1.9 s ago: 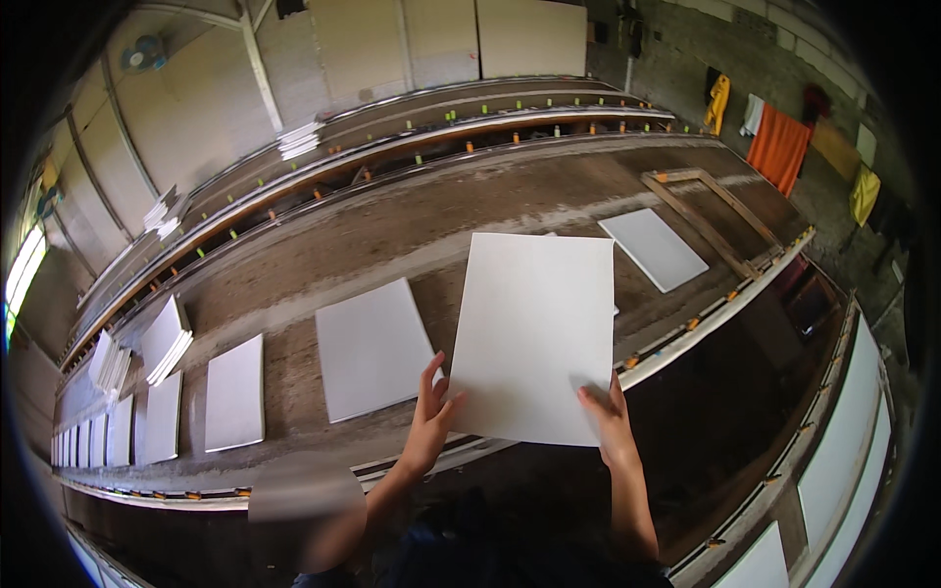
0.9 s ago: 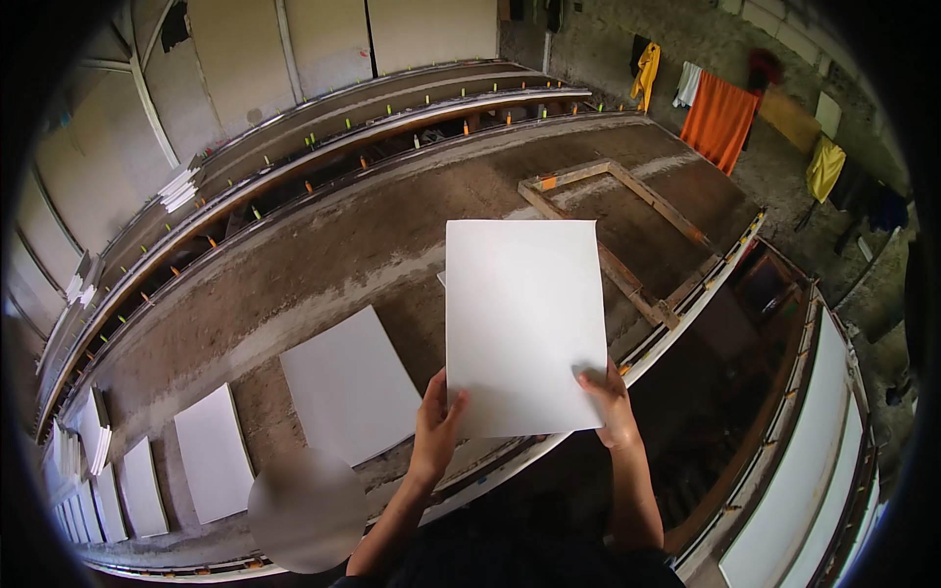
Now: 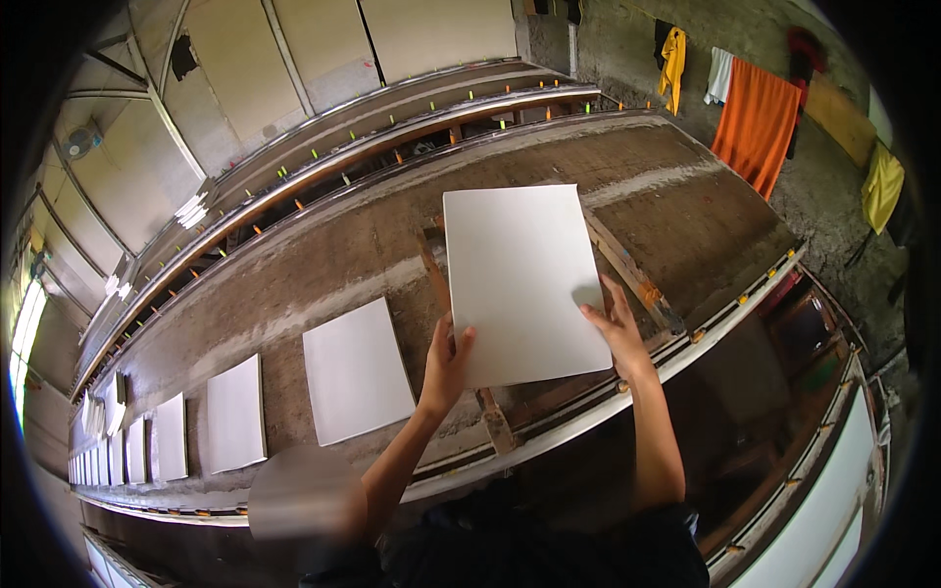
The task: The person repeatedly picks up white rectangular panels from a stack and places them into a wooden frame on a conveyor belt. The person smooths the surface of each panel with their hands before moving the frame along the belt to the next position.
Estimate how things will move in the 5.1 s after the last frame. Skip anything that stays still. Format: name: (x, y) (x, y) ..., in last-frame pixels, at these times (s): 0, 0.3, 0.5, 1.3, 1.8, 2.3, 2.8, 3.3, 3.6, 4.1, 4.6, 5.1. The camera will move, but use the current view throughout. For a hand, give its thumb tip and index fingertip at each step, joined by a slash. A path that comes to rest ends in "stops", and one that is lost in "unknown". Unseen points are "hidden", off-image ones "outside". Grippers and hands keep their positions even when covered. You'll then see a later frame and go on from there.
white rectangular panel: (523, 284) (531, 264) (545, 262) (527, 302) (526, 306) (524, 307) (521, 303) (520, 307) (520, 305) (523, 312) (525, 317) (519, 303)
wooden frame: (553, 313) (553, 313) (553, 313) (538, 300) stops
left hand: (470, 329)/(468, 317) (489, 312)/(483, 300) (472, 319)/(468, 305) (479, 328)/(475, 324) (481, 329)/(477, 323) (481, 328)/(479, 327) (478, 335)/(475, 326) (487, 345)/(476, 330) (500, 338)/(485, 312) (503, 286)/(478, 258) (490, 260)/(450, 253) (556, 351)/(519, 304)
right hand: (580, 306)/(593, 278) (592, 259)/(597, 243) (596, 252)/(598, 241) (570, 287)/(571, 277) (569, 289)/(570, 278) (567, 290)/(568, 278) (562, 292)/(564, 273) (562, 300)/(566, 279) (543, 314)/(539, 285) (507, 281)/(492, 259) (505, 241)/(513, 219) (543, 325)/(544, 280)

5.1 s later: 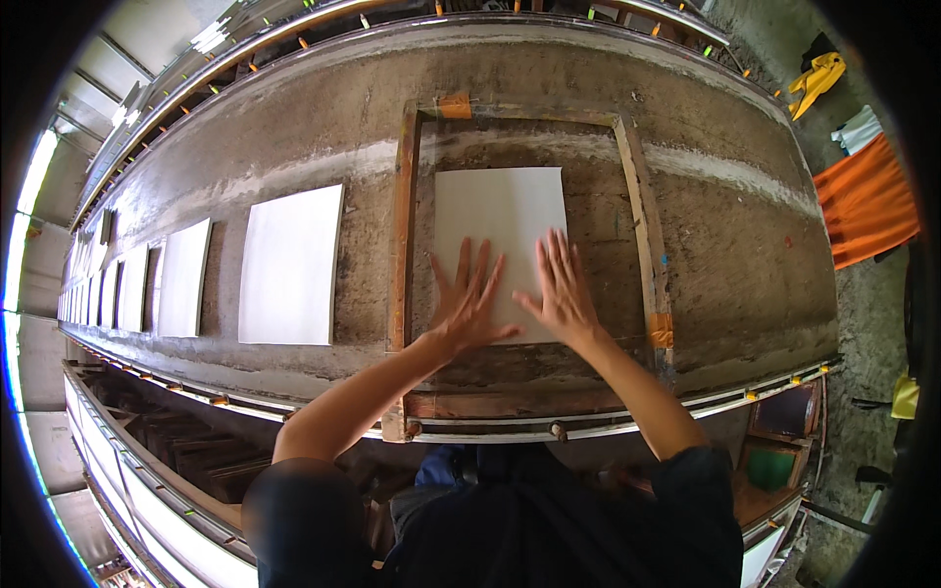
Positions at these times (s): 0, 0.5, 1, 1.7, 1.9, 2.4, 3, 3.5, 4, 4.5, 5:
wooden frame: (523, 253) (523, 253) (526, 251) (684, 241) (678, 239) (691, 258) (713, 267) (715, 260) (710, 227) stops
left hand: (519, 327)/(500, 252) (513, 338)/(500, 264) (411, 291)/(383, 244) (585, 248)/(568, 196) (585, 257)/(566, 207) (605, 280)/(589, 231) (628, 294)/(621, 247) (647, 288)/(629, 244) (503, 378)/(508, 352) (341, 395)/(333, 376) (316, 395)/(308, 376)
right hand: (517, 292)/(545, 237) (526, 331)/(540, 269) (637, 276)/(659, 224) (748, 267)/(763, 224) (739, 262)/(758, 224) (746, 275)/(763, 240) (758, 284)/(769, 251) (761, 285)/(770, 253) (647, 353)/(642, 326) (401, 377)/(381, 354) (370, 375)/(350, 358)

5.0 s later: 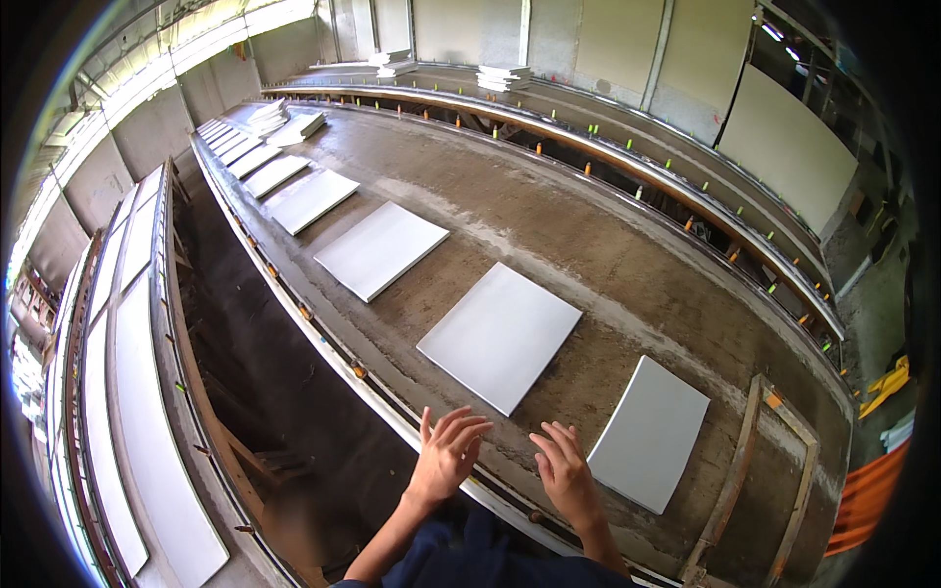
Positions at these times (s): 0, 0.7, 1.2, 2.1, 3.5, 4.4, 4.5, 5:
white rectangular panel: (297, 126) (297, 126) (297, 126) (297, 126) (297, 126) (297, 130) (297, 129) (271, 114)
left hand: (476, 440)/(488, 424) (302, 322)/(308, 308) (297, 284)/(302, 271) (246, 218)/(250, 211) (241, 152)/(244, 149) (283, 144)/(282, 146) (282, 143)/(281, 145) (254, 135)/(266, 132)
right hand: (538, 457)/(536, 436) (344, 333)/(338, 317) (337, 302)/(331, 289) (260, 228)/(260, 217) (261, 155)/(260, 153) (316, 139)/(329, 135) (314, 139)/(328, 136) (278, 120)/(290, 120)

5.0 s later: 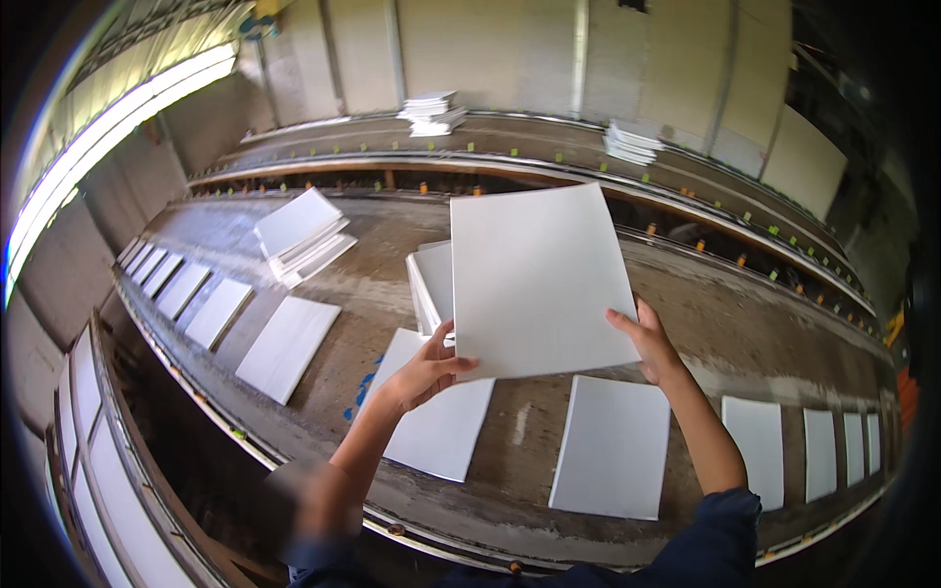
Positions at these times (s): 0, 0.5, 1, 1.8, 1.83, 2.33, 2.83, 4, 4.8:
white rectangular panel: (540, 282) (788, 466) (833, 543) (859, 489) (860, 489) hidden hidden hidden (887, 434)
left hand: (477, 356)/(469, 322) (729, 485)/(724, 461) (797, 542)/(805, 503) (828, 505)/(838, 471) (830, 505)/(841, 471) (860, 498)/(870, 464) (869, 476)/(871, 455) unknown
right hand: (606, 310)/(604, 297) (793, 508)/(797, 485) (812, 581)/(815, 571) (847, 523)/(848, 513) (849, 522)/(850, 512) unknown

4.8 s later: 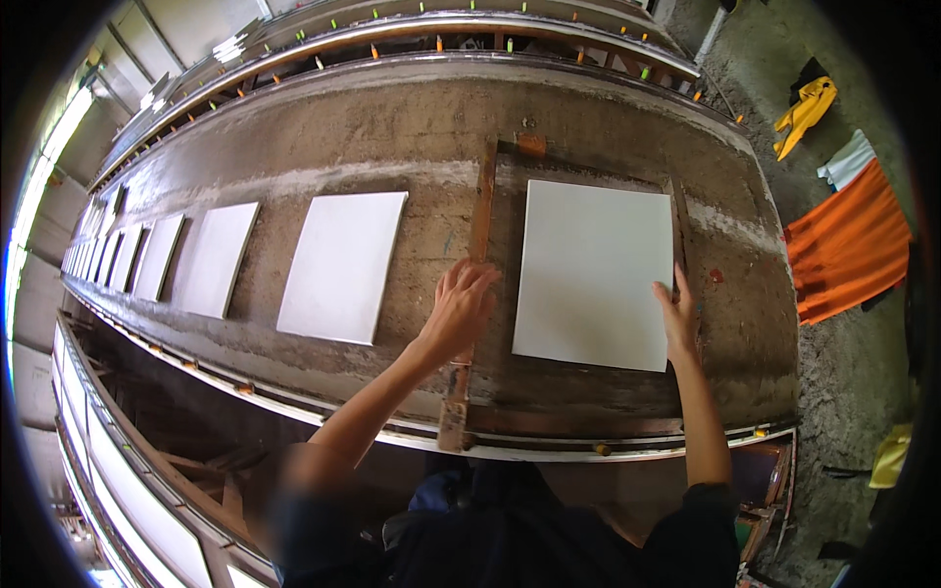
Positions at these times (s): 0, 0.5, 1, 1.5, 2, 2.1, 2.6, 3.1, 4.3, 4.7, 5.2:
white rectangular panel: (595, 273) (570, 285) stops
left hand: (488, 297)/(495, 275) (498, 291)/(497, 278) (506, 298)/(499, 283) (497, 296)/(497, 285) (488, 300)/(499, 283) (489, 301)/(497, 282) (557, 341)/(556, 295) (563, 262)/(549, 217) (567, 347)/(564, 280) (567, 374)/(590, 315) (482, 310)/(465, 249)
right hand: (655, 285)/(671, 265) (629, 288)/(640, 266) (625, 292)/(638, 272) (624, 298)/(645, 277) (618, 295)/(639, 273) (618, 296)/(639, 274) (592, 308)/(604, 277) (572, 279)/(574, 242) (591, 322)/(623, 285) (584, 343)/(606, 297) (669, 325)/(698, 287)

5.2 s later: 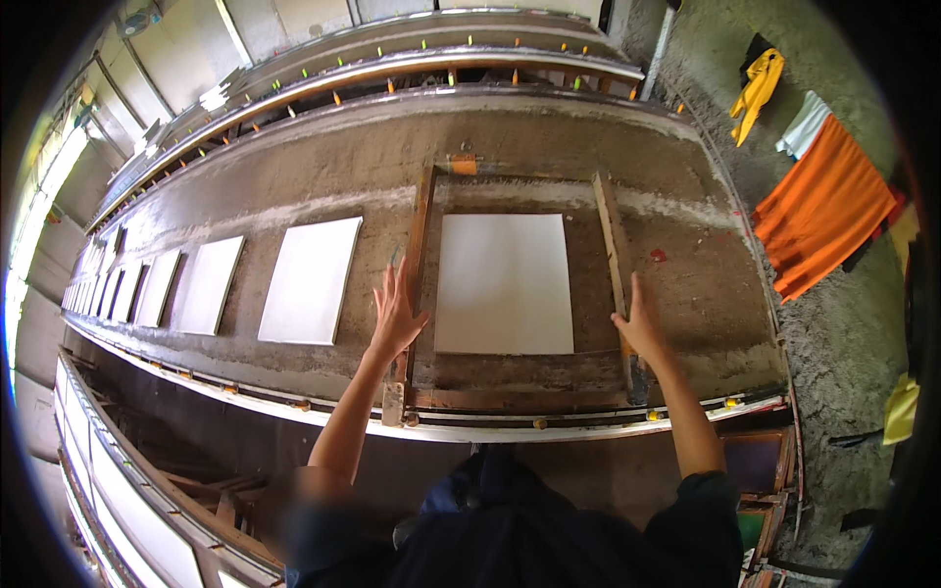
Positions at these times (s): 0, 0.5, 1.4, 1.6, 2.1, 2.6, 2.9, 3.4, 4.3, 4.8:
wooden frame: (515, 285) (534, 265) (658, 282) (664, 286) (682, 286) (682, 289) (673, 266) (673, 266) (673, 266) hidden
left hand: (428, 312)/(406, 258) (424, 287)/(426, 227) (577, 310)/(579, 266) (582, 312)/(588, 272) (610, 314)/(618, 286) (616, 320)/(619, 282) (625, 332)/(623, 307) (392, 425)/(392, 412) (243, 403)/(231, 390) (182, 412)/(169, 404)
right hand: (615, 310)/(637, 268) (638, 295)/(632, 279) (724, 312)/(720, 303) (727, 317)/(723, 310) (739, 320)/(738, 322) (736, 323)/(731, 318) (740, 317)/(736, 300) (478, 402)/(461, 399) (310, 380)/(293, 365) (190, 393)/(176, 375)

